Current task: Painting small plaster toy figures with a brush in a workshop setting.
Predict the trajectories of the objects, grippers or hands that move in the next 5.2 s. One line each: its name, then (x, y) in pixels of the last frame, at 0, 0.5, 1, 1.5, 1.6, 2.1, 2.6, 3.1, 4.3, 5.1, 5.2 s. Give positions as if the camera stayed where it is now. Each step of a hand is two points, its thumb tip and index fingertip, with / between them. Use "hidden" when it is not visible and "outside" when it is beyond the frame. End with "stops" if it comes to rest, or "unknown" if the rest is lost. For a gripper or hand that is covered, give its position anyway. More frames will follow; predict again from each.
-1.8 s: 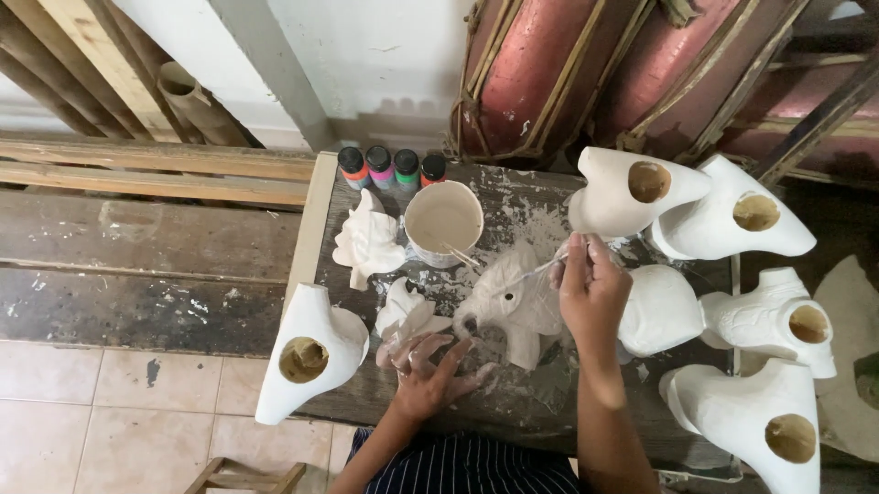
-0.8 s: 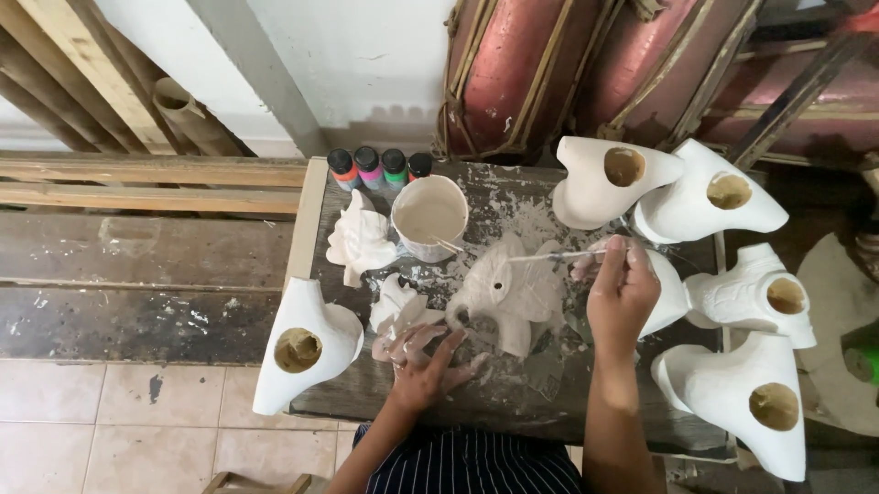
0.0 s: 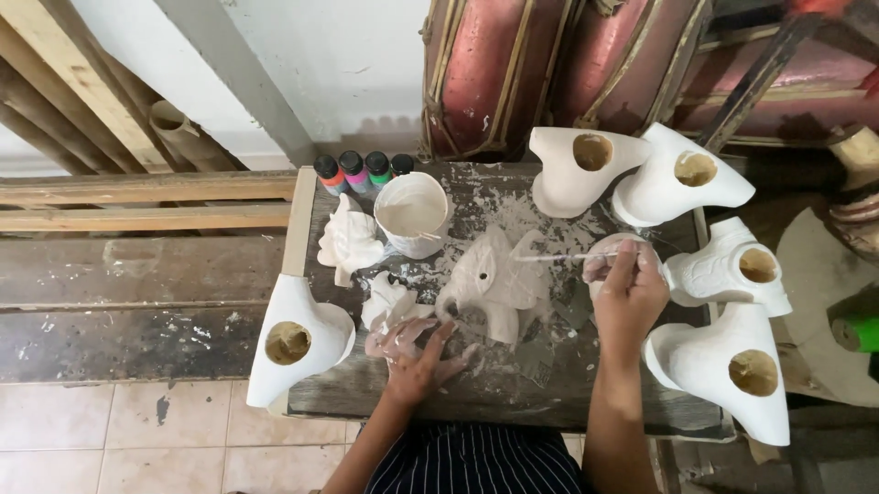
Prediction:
thin white-coated paintbrush: (566, 257) (588, 254) (586, 253) (529, 212) (489, 198) (415, 211) (522, 198) (576, 282) (570, 274) (568, 277) (566, 281)
left hand: (464, 331)/(476, 343) (473, 354)/(455, 331) (480, 350)/(457, 320) (398, 343)/(404, 299) (384, 329)/(395, 289) (421, 326)/(426, 311) (433, 331)/(431, 332) (457, 347)/(452, 345) (459, 350)/(463, 345) stops
right hand: (623, 243)/(599, 258) (634, 242)/(608, 267) (631, 241)/(609, 257) (597, 205)/(572, 207) (543, 184)/(524, 190) (411, 214)/(414, 212) (566, 199)/(558, 196) (630, 272)/(610, 280) (625, 270)/(600, 277) stops

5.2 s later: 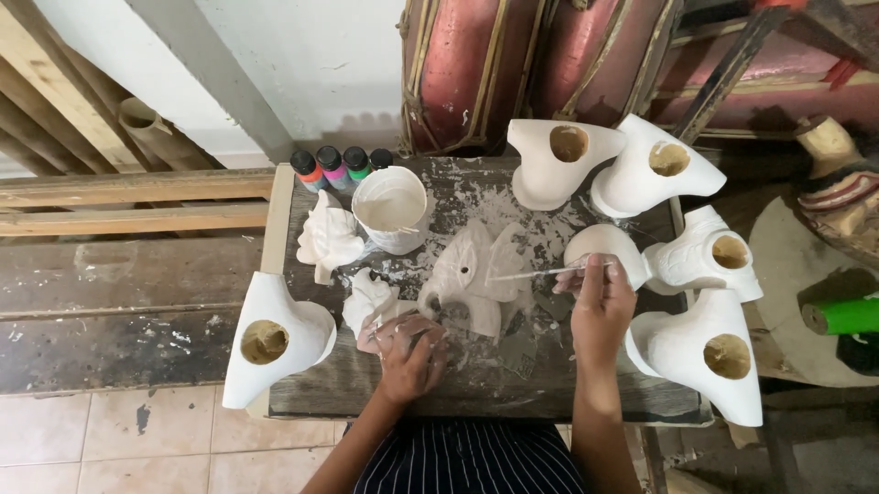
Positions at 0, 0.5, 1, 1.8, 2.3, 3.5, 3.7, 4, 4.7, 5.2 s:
left hand: (439, 342)/(442, 336) (438, 340)/(442, 335) (439, 341)/(443, 336) (462, 348)/(448, 335) (456, 352)/(447, 340) (462, 346)/(456, 343) stops
right hand: (600, 258)/(577, 265) (591, 260)/(568, 268) (585, 261)/(563, 271) (612, 266)/(587, 279) (613, 265)/(586, 279) (585, 266)/(564, 277) (581, 263)/(561, 273) (585, 258)/(564, 265) (600, 242)/(578, 253) (604, 238)/(580, 250)

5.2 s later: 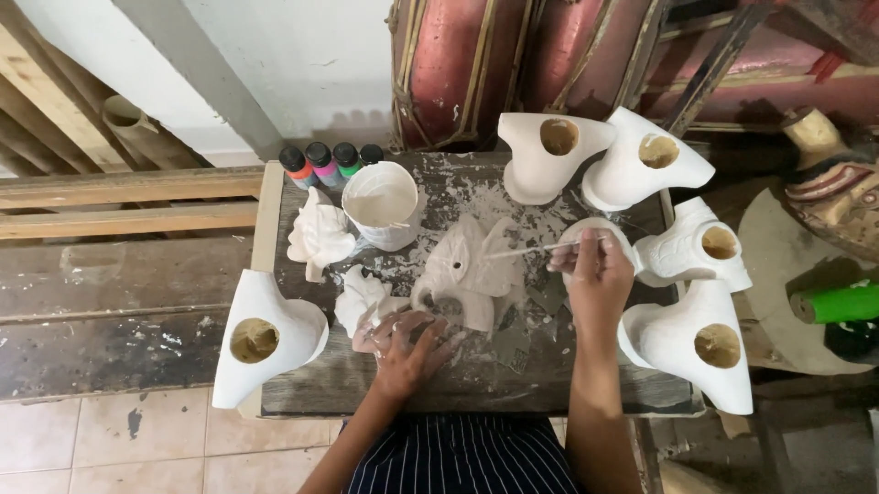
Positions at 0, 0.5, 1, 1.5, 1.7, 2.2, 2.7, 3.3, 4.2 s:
thin white-coated paintbrush: (541, 248) (555, 246) (572, 247) (570, 257) (571, 261) (575, 267) (558, 254) (543, 261) (529, 252)
right hand: (595, 230)/(571, 242) (604, 236)/(582, 249) (619, 239)/(594, 258) (617, 242)/(594, 261) (620, 243)/(596, 263) (621, 247)/(595, 266) (610, 249)/(587, 256) (589, 247)/(568, 257) (578, 231)/(557, 244)

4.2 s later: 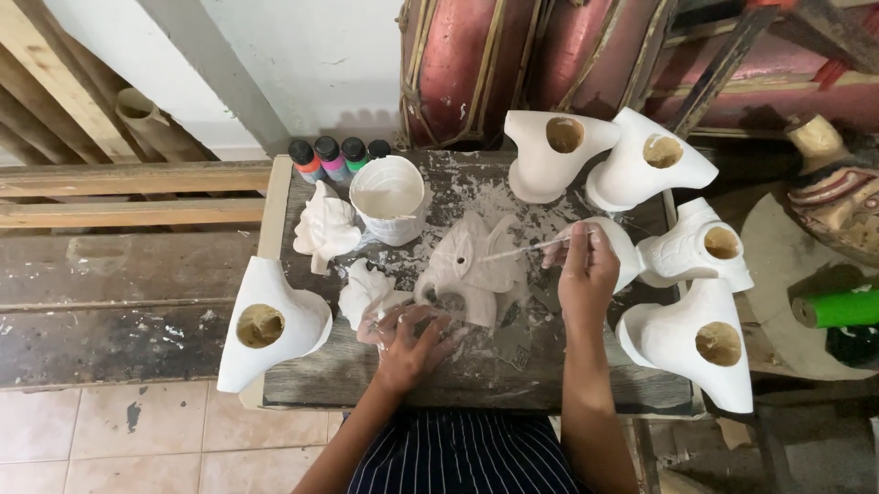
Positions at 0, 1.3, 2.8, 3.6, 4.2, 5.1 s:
thin white-coated paintbrush: (533, 247) (524, 228) (514, 236) (507, 240) (509, 251) (497, 233)
right hand: (581, 227)/(560, 240) (571, 208)/(551, 226) (552, 203)/(533, 223) (541, 208)/(523, 230) (546, 213)/(528, 232) (519, 210)/(506, 234)

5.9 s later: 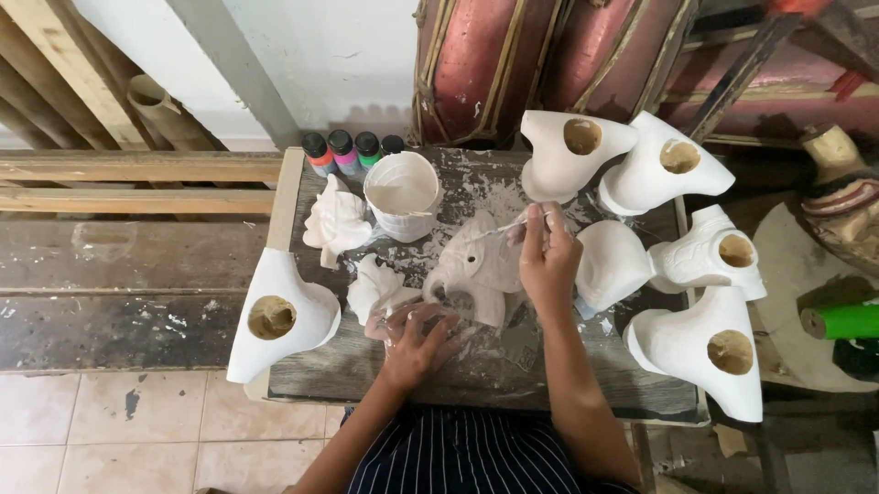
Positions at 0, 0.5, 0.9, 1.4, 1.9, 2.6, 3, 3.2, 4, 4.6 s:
thin white-coated paintbrush: (508, 228) (511, 229) (518, 228) (514, 223) (525, 217) (521, 204) (519, 216) (518, 210) (507, 226) (498, 241)
right hand: (529, 206)/(516, 225) (522, 209)/(511, 229) (540, 205)/(523, 222) (546, 195)/(530, 217) (557, 192)/(536, 216) (555, 187)/(540, 207) (547, 188)/(534, 210) (543, 187)/(530, 205) (531, 197)/(516, 226) (518, 207)/(510, 242)

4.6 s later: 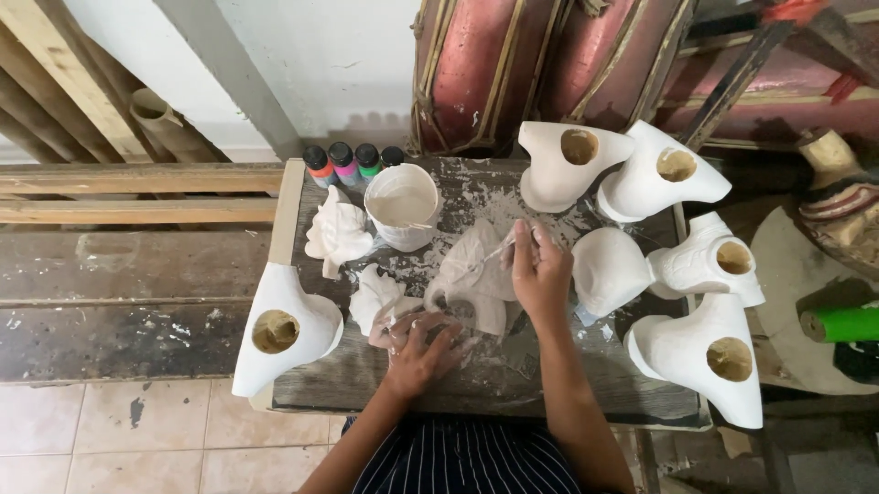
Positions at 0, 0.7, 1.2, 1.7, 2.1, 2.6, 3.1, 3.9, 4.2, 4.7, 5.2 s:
thin white-coated paintbrush: (497, 252) (483, 267) (492, 267) (511, 263) (514, 271) (531, 277) (540, 279) (543, 261) (554, 247) (559, 238) (565, 232)
left hand: (468, 345)/(460, 336) (462, 338)/(448, 321) (457, 332)/(430, 317) (458, 333)/(431, 317) (456, 331)/(433, 316) (458, 334)/(435, 317) (457, 333)/(437, 322) (461, 337)/(443, 322) stops
right hand: (516, 219)/(509, 254) (502, 233)/(497, 258) (517, 237)/(505, 263) (535, 242)/(516, 264) (539, 242)/(522, 270) (569, 252)/(547, 273) (590, 253)/(565, 271) (596, 231)/(571, 250) (606, 230)/(578, 246) (609, 229)/(582, 245) (614, 218)/(587, 239)

